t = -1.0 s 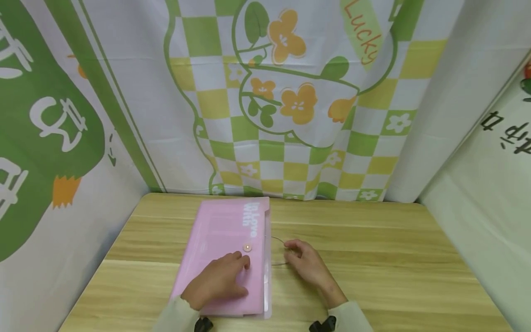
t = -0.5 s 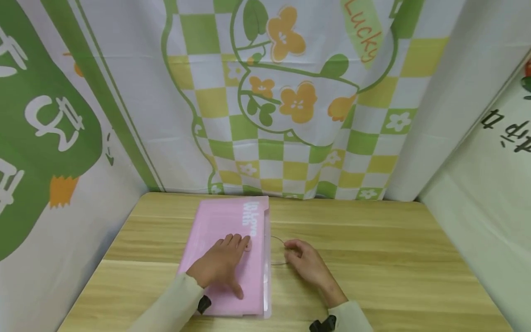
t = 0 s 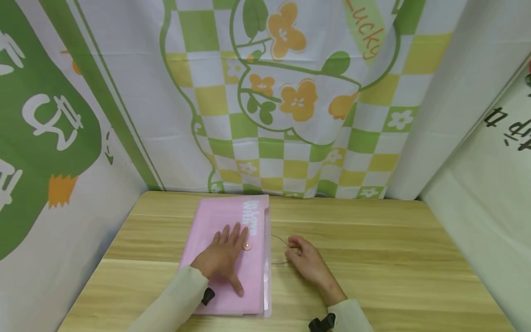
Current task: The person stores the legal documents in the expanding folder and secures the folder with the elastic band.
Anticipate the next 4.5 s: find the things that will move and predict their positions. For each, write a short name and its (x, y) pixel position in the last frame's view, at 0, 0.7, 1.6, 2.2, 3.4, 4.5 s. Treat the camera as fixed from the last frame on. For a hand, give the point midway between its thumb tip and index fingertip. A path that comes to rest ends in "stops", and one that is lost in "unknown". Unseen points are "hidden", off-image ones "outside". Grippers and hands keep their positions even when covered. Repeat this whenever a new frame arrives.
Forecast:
thin elastic cord loop: (285, 245) (283, 248) (280, 249) (272, 249) (254, 246) (249, 247)
right hand: (290, 244) (288, 248) (285, 247) (272, 242) (256, 245) (252, 246)

